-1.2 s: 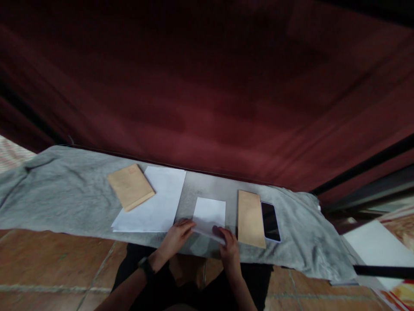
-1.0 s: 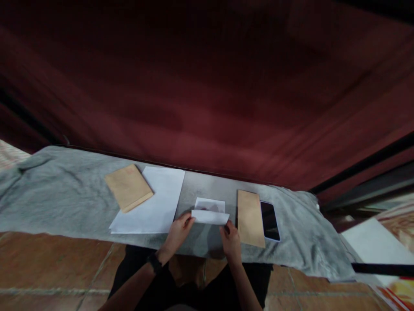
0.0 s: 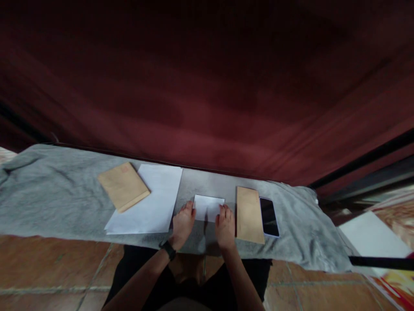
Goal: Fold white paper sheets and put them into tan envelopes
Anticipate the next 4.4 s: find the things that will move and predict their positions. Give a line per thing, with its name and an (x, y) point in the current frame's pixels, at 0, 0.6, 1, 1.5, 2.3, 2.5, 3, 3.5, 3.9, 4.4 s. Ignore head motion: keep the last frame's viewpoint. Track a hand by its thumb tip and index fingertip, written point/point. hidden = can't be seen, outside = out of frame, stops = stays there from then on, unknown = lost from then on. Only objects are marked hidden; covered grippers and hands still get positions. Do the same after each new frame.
left hand: (192, 210)/(192, 206) (203, 213)/(200, 199) (205, 213)/(198, 199) (207, 217)/(203, 202) (200, 214)/(197, 202) (203, 220)/(205, 209) (196, 216)/(203, 214) (195, 210)/(196, 195) (199, 219)/(207, 206) (209, 235)/(210, 217)
right hand: (220, 216)/(219, 206) (214, 216)/(219, 204) (217, 216)/(223, 205) (218, 216)/(223, 204) (215, 221)/(221, 209) (216, 222)/(220, 210) (220, 223)/(215, 213) (223, 204)/(222, 203) (216, 215)/(215, 203) (212, 226)/(215, 212)

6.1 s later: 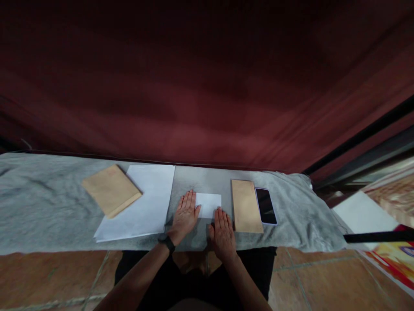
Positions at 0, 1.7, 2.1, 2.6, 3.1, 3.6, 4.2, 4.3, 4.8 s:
right hand: (212, 226)/(217, 210) (220, 207)/(213, 199) (219, 217)/(219, 207) (209, 213)/(208, 203) (208, 213)/(210, 201) (209, 215)/(213, 201) (210, 215)/(214, 201) (210, 215)/(215, 201) (211, 223)/(215, 208)

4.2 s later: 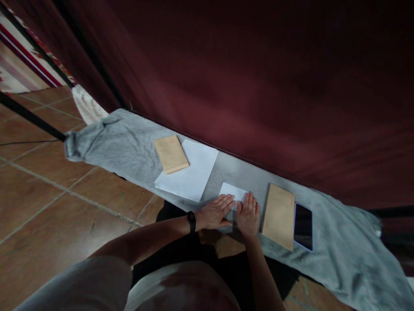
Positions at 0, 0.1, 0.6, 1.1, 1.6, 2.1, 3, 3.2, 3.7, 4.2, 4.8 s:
left hand: (231, 227)/(234, 204) (230, 225)/(232, 203) (229, 211)/(231, 197) (234, 203)/(233, 189) (230, 200)/(233, 188) (232, 198)/(232, 184) (232, 194)/(235, 186) (233, 188)/(236, 188) (228, 205)/(235, 205) (234, 203)/(241, 192) (233, 203)/(235, 189)
right hand: (239, 206)/(247, 195) (240, 206)/(248, 195) (239, 212)/(247, 201) (238, 214)/(244, 203) (237, 202)/(239, 191) (242, 206)/(250, 195) (237, 221)/(244, 208) (238, 221)/(244, 208) (248, 221)/(253, 208) (237, 207)/(243, 195) (235, 203)/(238, 192)

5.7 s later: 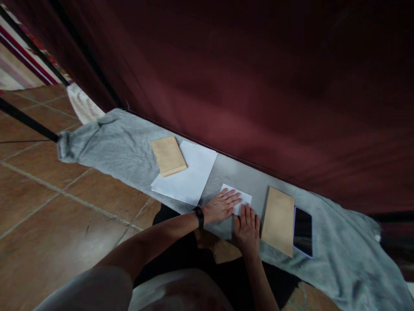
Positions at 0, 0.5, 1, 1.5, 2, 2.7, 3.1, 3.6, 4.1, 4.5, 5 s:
left hand: (234, 209)/(242, 202) (242, 209)/(248, 200) (230, 199)/(230, 186) (231, 214)/(234, 200) (227, 223)/(233, 209) (227, 223)/(232, 208) (221, 209)/(230, 204) (229, 197)/(229, 199) (223, 188)/(227, 183) (237, 212)/(242, 202) (230, 207)/(234, 194)
right hand: (237, 220)/(242, 207) (236, 223)/(241, 211) (236, 228)/(245, 215) (236, 229)/(245, 216) (237, 229)/(244, 214) (236, 208)/(240, 196) (241, 210)/(248, 199) (256, 216)/(252, 205) unknown

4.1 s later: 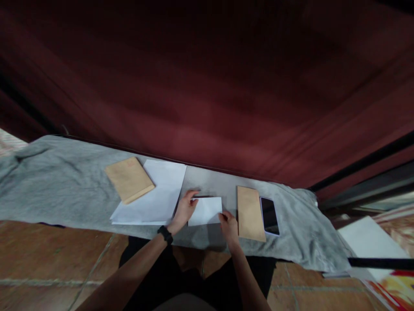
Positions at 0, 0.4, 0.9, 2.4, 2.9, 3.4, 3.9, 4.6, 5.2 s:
left hand: (196, 200)/(200, 193) (214, 219)/(217, 208) (207, 217)/(208, 203) (212, 216)/(214, 203) (207, 216)/(213, 202) (206, 214)/(210, 200) (204, 210)/(203, 197) (204, 210)/(202, 196) (208, 218)/(213, 208)

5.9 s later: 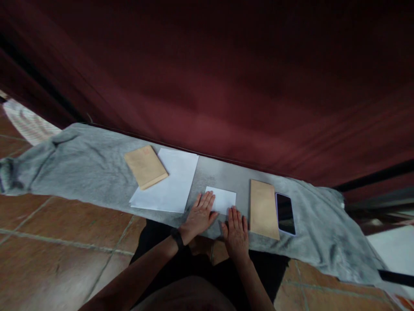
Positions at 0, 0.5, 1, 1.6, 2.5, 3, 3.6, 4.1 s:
left hand: (216, 213)/(214, 198) (189, 202)/(190, 191) (183, 196)/(184, 184) (188, 196)/(188, 188) (215, 205)/(220, 193) (214, 203)/(215, 190) (221, 216)/(224, 203) (223, 224)/(226, 207)
right hand: (223, 225)/(230, 210) (223, 225)/(230, 210) (223, 225)/(230, 210) (228, 217)/(229, 207) (220, 203)/(221, 193) (224, 205)/(231, 194) (229, 209)/(234, 198) (220, 219)/(223, 204)

